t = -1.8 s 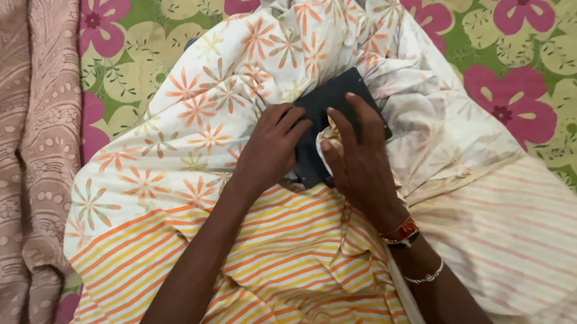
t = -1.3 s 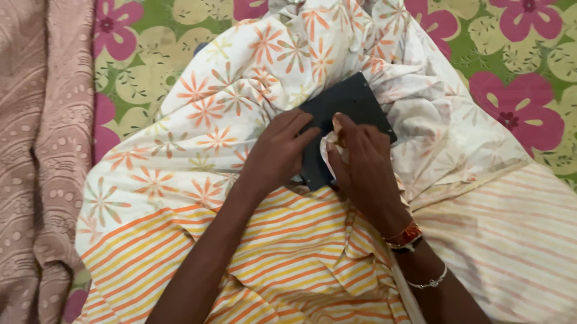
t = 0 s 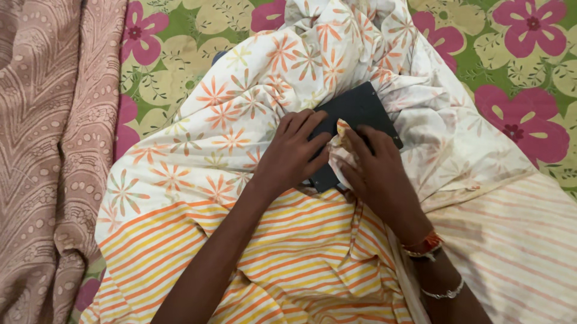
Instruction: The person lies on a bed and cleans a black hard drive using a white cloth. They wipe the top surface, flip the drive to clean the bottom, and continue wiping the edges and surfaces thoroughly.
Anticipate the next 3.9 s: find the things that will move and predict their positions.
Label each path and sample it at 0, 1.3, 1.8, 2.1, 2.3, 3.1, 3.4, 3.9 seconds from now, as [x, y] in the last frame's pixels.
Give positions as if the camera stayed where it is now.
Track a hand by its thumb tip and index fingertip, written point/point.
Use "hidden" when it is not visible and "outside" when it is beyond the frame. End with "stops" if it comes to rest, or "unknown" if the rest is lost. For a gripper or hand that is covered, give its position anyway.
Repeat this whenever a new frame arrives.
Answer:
white cloth with orange flowers and stripes: [340, 151] [337, 151] [346, 166] [344, 165] [342, 166] [348, 168] stops
left hand: [328, 150]/[327, 135] [327, 140]/[330, 133] [340, 159]/[338, 154] [336, 152]/[337, 151] [334, 151]/[336, 149] [339, 171]/[346, 154] [337, 180]/[345, 158] [345, 168]/[346, 161]
right hand: [342, 165]/[344, 134] [337, 166]/[354, 119] [362, 149]/[356, 144] [355, 152]/[354, 145] [349, 158]/[351, 133] [359, 149]/[361, 125] [361, 150]/[364, 126] [358, 152]/[362, 130]

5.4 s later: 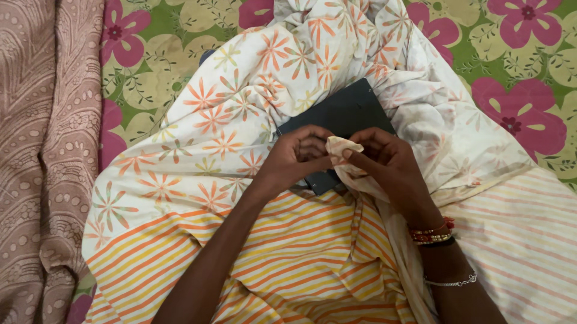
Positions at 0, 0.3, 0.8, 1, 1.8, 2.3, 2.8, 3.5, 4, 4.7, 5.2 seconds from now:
white cloth with orange flowers and stripes: [345, 158] [343, 158] [347, 162] [348, 163] [344, 164] [330, 150] [327, 148] [319, 136] [324, 127] [347, 124] [358, 119]
left hand: [333, 161]/[333, 142] [331, 157]/[330, 142] [332, 155]/[334, 147] [333, 160]/[334, 143] [327, 160]/[331, 152] [325, 153]/[323, 133] [319, 149]/[318, 138] [287, 125]/[287, 118] stops
right hand: [351, 155]/[349, 145] [351, 155]/[349, 143] [354, 153]/[351, 146] [358, 150]/[351, 146] [364, 152]/[359, 147] [336, 162]/[338, 148] [333, 167]/[328, 148] [322, 158]/[316, 136] [324, 151]/[325, 126] [346, 140]/[343, 119] [356, 133]/[355, 112]

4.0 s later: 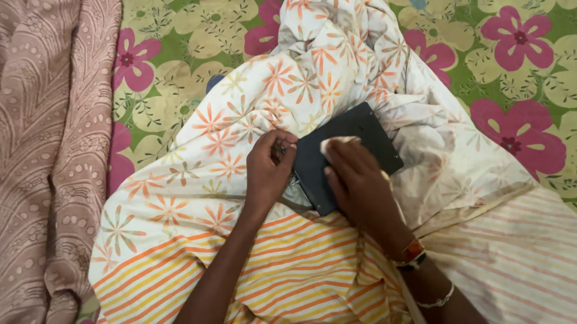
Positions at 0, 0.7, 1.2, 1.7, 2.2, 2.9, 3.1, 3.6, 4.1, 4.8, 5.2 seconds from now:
white cloth with orange flowers and stripes: [328, 147] [350, 143] [360, 139] [361, 136] [361, 136] [307, 163] [333, 150] [318, 156] [351, 141] [335, 147] [360, 136]
left hand: [293, 146]/[293, 140] [293, 146]/[294, 141] [293, 146]/[294, 140] [283, 139]/[284, 135] [285, 141]/[284, 136] [284, 142]/[284, 136] [284, 141]/[284, 135] [281, 138]/[277, 131] stops
right hand: [328, 170]/[329, 146] [349, 159]/[346, 139] [358, 152]/[357, 132] [367, 148]/[361, 127] [370, 146]/[364, 127] [322, 182]/[305, 153] [341, 159]/[333, 139] [328, 170]/[319, 148] [356, 155]/[349, 134] [339, 161]/[333, 141] [365, 148]/[359, 127]

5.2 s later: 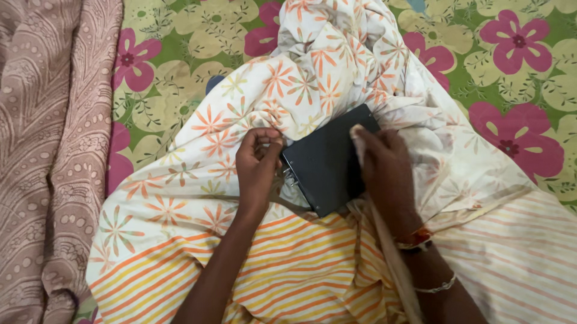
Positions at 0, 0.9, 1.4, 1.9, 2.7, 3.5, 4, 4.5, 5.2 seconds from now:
white cloth with orange flowers and stripes: [357, 139] [325, 136] [354, 126] [298, 152] [300, 163] [301, 168] [303, 165] [313, 191] [323, 215]
left hand: [280, 142]/[275, 136] [283, 131]/[283, 115] [275, 133]/[269, 111] [259, 127]/[261, 113] [259, 126]/[262, 116] [259, 126]/[263, 118] stops
right hand: [363, 150]/[356, 131] [333, 149]/[324, 129] [363, 137]/[356, 115] [314, 172]/[294, 142] [314, 179]/[298, 155] [317, 187]/[299, 161] [314, 179]/[302, 157] [324, 201]/[311, 190] [329, 223]/[322, 223]

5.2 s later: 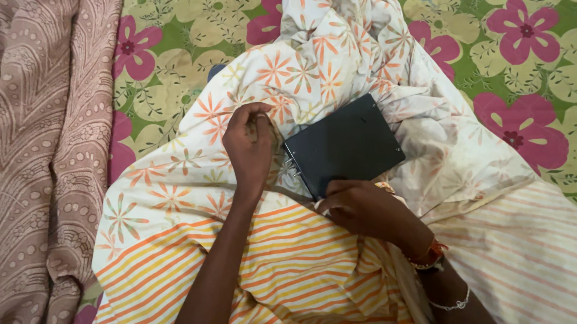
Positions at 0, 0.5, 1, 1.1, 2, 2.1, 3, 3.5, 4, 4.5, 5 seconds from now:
white cloth with orange flowers and stripes: [323, 206] [297, 169] [301, 172] [297, 168] [350, 201] [353, 197] [358, 189] [398, 164] [322, 188] [305, 187] [303, 169]
right hand: [329, 214]/[322, 214] [309, 182]/[295, 172] [313, 190]/[301, 177] [310, 179]/[296, 171] [348, 201]/[340, 198] [350, 200]/[344, 192] [362, 184]/[361, 179] [398, 152]/[404, 146] [332, 197]/[325, 184] [315, 206]/[306, 190] [320, 183]/[309, 168]

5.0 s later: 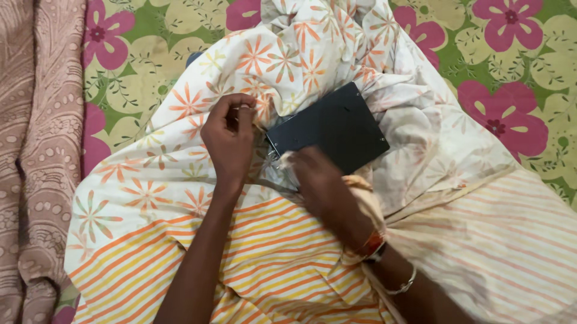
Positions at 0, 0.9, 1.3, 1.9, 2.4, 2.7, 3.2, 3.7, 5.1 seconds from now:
white cloth with orange flowers and stripes: [286, 162] [352, 110] [289, 129] [301, 124] [266, 139] [269, 147] [276, 154] [307, 123] [366, 118]
left hand: [244, 106]/[250, 102] [248, 112]/[252, 106] [248, 112]/[253, 106] [249, 112]/[253, 106] [249, 113]/[254, 107] [249, 113]/[254, 107] [249, 113]/[254, 107] [250, 115]/[255, 109] [282, 79]/[286, 52]
right hand: [303, 176]/[292, 161] [352, 105]/[351, 99] [298, 137]/[292, 129] [307, 124]/[301, 112] [278, 153]/[268, 134] [275, 158]/[270, 144] [272, 159]/[272, 148] [312, 120]/[307, 112] [373, 92]/[370, 78]

